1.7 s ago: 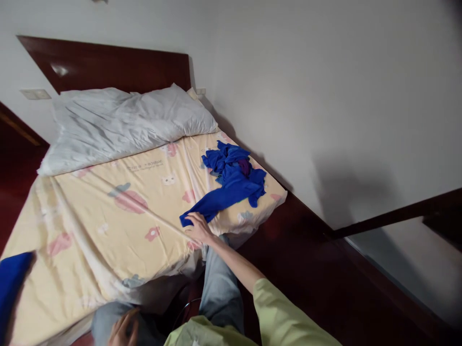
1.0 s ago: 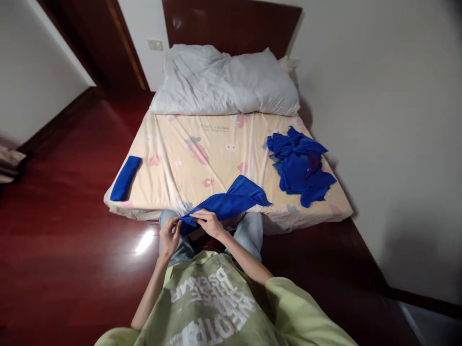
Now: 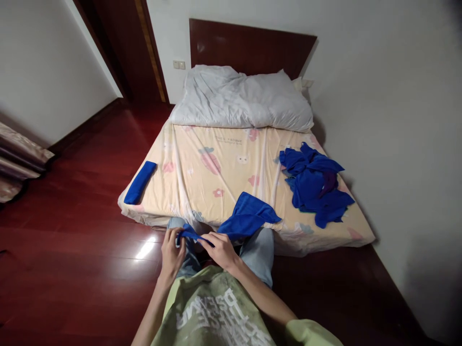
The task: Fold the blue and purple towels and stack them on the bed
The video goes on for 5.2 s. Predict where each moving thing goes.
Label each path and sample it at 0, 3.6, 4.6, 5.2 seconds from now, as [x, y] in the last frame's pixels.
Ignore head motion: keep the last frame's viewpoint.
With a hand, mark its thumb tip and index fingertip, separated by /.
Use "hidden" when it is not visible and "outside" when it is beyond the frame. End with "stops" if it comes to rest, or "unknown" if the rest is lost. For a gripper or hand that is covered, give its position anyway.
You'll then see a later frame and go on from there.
blue towel: [235, 223] [219, 191] [218, 198] [217, 196]
left hand: [182, 235]/[185, 230] [162, 202]/[163, 201] [183, 170]/[179, 171] [179, 164]/[173, 165]
right hand: [199, 242]/[196, 241] [276, 216]/[273, 214] [267, 177]/[267, 176] [268, 173]/[269, 174]

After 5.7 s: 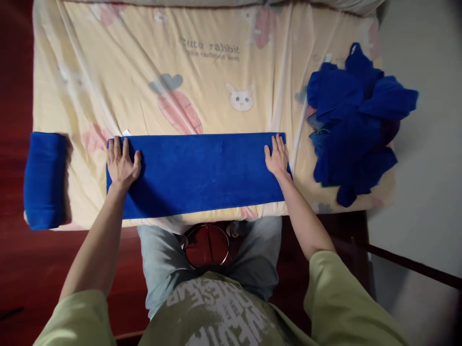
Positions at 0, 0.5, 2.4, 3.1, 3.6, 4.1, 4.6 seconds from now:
blue towel: [200, 173] [200, 173] [197, 170] [197, 170] [193, 174] [199, 174] [128, 214]
left hand: [142, 153]/[126, 140] [137, 175]/[121, 161] [210, 222]/[214, 218] [207, 211]/[206, 204] [210, 210]/[209, 205] [197, 222]/[196, 222] unknown
right hand: [267, 146]/[272, 135] [275, 165]/[281, 150] [232, 274]/[227, 269] [218, 156]/[215, 152] [196, 138]/[198, 140] [202, 120]/[201, 119] unknown

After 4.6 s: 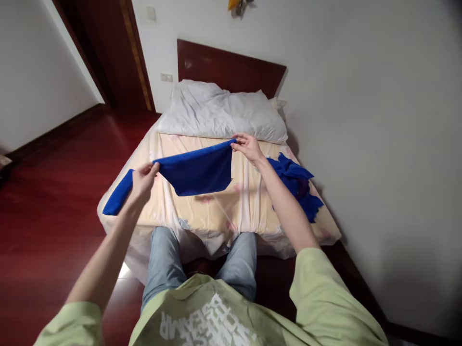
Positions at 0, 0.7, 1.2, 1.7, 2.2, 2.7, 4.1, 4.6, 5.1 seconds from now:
blue towel: [197, 168] [204, 170] [222, 208] [216, 180] [207, 191] [207, 197] [205, 201] [205, 201] [206, 194]
left hand: [160, 163]/[159, 167] [157, 134]/[151, 136] [173, 176]/[168, 174] [187, 149]/[182, 150] [183, 200]/[181, 200] [183, 213]/[179, 210] [189, 172]/[188, 172] [189, 174]/[191, 173] [198, 176]/[198, 171]
right hand: [230, 144]/[232, 138] [254, 147]/[258, 147] [279, 195]/[281, 191] [255, 160]/[260, 159] [227, 206]/[232, 206] [226, 216]/[229, 218] [224, 177]/[223, 178] [224, 177]/[223, 176] [216, 179]/[217, 174]

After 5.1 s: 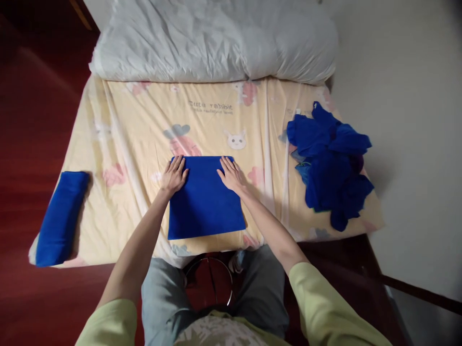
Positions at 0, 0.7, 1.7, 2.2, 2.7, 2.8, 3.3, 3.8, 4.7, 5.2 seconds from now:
left hand: [189, 170]/[187, 158] [166, 273]/[172, 252] [176, 244]/[184, 233] [171, 239]/[180, 228] [169, 236]/[176, 224] [169, 234]/[174, 224] [170, 228]/[172, 227] [172, 229]/[173, 229] [174, 230]/[176, 227] [179, 234]/[183, 225]
right hand: [218, 169]/[218, 159] [247, 246]/[241, 233] [244, 235]/[235, 226] [242, 230]/[234, 223] [244, 224]/[239, 217] [244, 224]/[239, 217] [244, 220]/[241, 214] [244, 218]/[241, 215] [245, 221]/[245, 217] [245, 223]/[241, 220]

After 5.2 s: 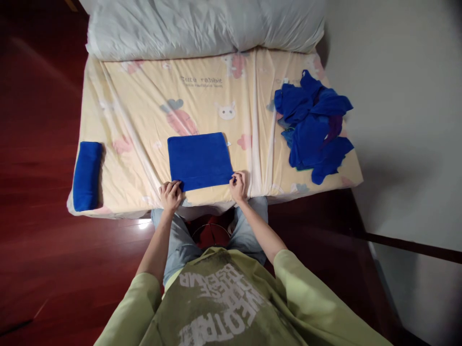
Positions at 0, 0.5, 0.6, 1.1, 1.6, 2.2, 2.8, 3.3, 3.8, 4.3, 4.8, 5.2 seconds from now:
blue towel: [200, 161] [200, 162] [200, 161] [200, 159] [200, 164] [200, 167] [200, 167] [199, 166] [200, 165] [200, 172] stops
left hand: [180, 188]/[182, 182] [184, 192]/[183, 182] [183, 191]/[182, 181] [177, 189]/[178, 179] [172, 184]/[170, 182] [171, 185]/[169, 182] [177, 189]/[179, 186] [181, 191]/[182, 184] [181, 189]/[180, 181] [172, 185]/[167, 180] [172, 184]/[169, 180] [175, 186]/[176, 182]

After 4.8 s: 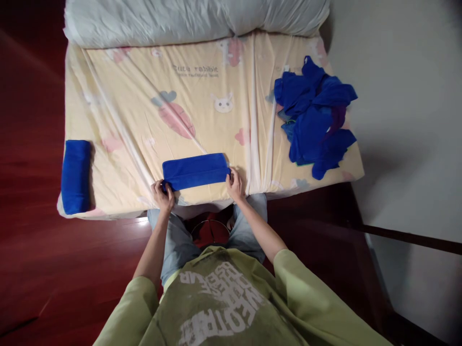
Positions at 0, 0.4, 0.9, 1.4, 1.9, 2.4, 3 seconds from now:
left hand: [167, 184]/[163, 180] [170, 186]/[171, 182] [170, 185]/[171, 181] [175, 186]/[171, 180] [175, 190]/[171, 179] [169, 183]/[165, 176] [161, 182]/[160, 180]

